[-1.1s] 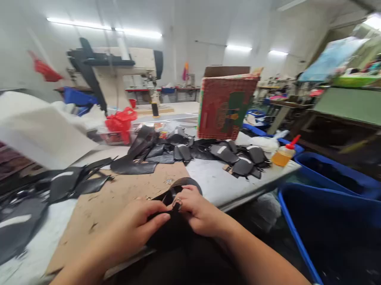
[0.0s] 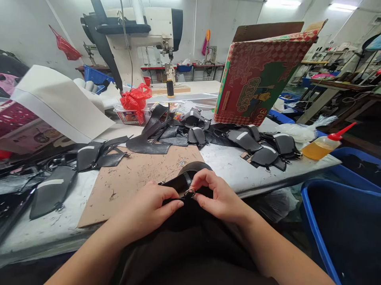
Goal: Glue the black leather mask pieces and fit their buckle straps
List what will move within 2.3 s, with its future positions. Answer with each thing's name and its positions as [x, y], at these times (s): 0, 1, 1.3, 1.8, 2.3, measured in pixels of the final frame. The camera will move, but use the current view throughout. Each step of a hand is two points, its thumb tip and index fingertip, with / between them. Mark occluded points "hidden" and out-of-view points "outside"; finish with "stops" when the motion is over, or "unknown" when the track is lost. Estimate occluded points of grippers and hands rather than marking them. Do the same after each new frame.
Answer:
black leather mask with buckle strap: [188, 180] [187, 174] [177, 175] [173, 174] [172, 170]
right hand: [196, 196]/[193, 188] [194, 215]/[197, 206] [199, 209]/[201, 207] [188, 206]/[191, 203] [190, 198]/[188, 199]

